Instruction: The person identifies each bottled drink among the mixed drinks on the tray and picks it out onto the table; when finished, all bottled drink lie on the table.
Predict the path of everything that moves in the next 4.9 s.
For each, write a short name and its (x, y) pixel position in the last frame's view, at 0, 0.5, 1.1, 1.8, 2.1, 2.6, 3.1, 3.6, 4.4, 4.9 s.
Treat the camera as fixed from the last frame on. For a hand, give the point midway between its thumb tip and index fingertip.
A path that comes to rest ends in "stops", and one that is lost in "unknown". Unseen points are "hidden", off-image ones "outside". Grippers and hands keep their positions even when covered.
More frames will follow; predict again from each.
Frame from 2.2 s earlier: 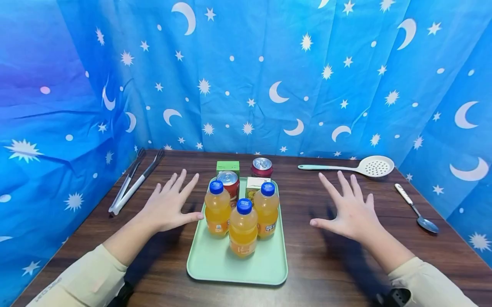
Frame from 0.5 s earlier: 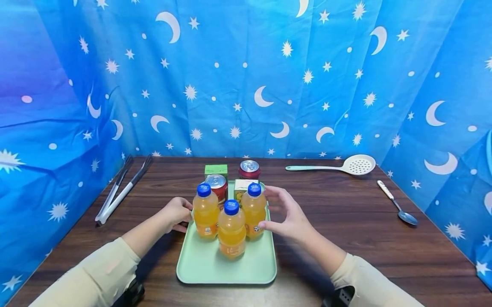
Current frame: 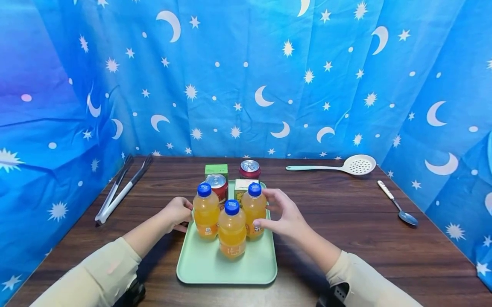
orange soda bottle with blue cap: (254, 211) (254, 211) (253, 211) (259, 206) (265, 200) (280, 187) (292, 179) (298, 174) stops
right hand: (259, 206) (255, 204) (256, 203) (263, 199) (270, 193) (287, 180) (299, 172) (305, 166) stops

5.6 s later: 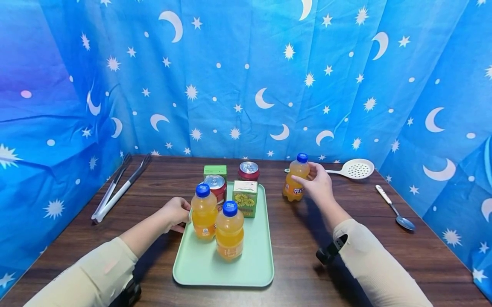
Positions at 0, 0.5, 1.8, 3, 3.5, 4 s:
right hand: (304, 169) (311, 175) (305, 185) (280, 202) (268, 209) (257, 214)

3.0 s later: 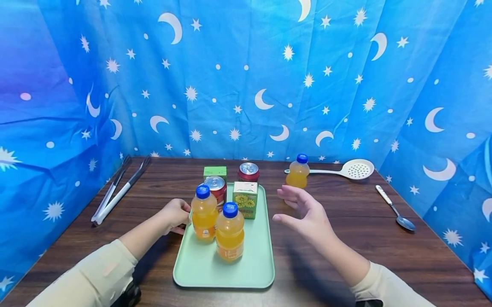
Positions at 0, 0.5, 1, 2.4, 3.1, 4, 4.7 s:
orange soda bottle with blue cap: (230, 233) (230, 233) (230, 233) (231, 233) (230, 233) (241, 234) (260, 233)
right hand: (280, 202) (268, 210) (258, 214) (233, 221) (231, 222) (243, 223) (263, 222)

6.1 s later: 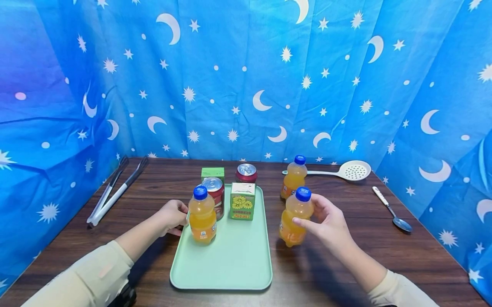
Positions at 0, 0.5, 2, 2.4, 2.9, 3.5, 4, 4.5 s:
orange soda bottle with blue cap: (297, 217) (301, 214) (301, 206) stops
right hand: (301, 207) (305, 203) (305, 195) (305, 195) (312, 198) (324, 205) (320, 210) (312, 215)

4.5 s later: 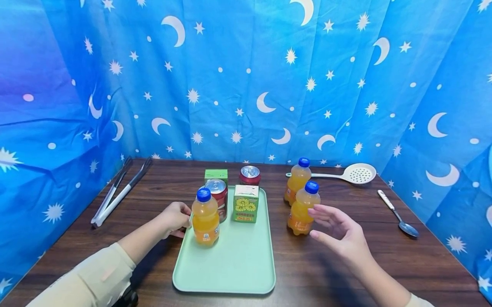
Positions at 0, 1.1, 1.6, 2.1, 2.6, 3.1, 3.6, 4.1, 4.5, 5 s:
right hand: (317, 218) (278, 221) (268, 220) (258, 218) (246, 217) (235, 217) (229, 213) (223, 211) (217, 211) (212, 210)

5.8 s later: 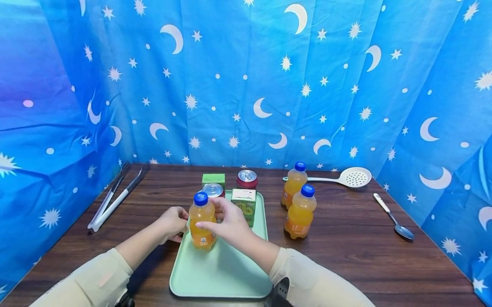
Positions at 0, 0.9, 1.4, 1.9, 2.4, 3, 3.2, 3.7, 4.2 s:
orange soda bottle with blue cap: (203, 222) (212, 227) (219, 232) (227, 237) (236, 240) (253, 243) (259, 243) (277, 244) (299, 245)
right hand: (205, 211) (214, 216) (223, 219) (232, 223) (241, 227) (259, 231) (266, 232) (285, 233) (309, 233)

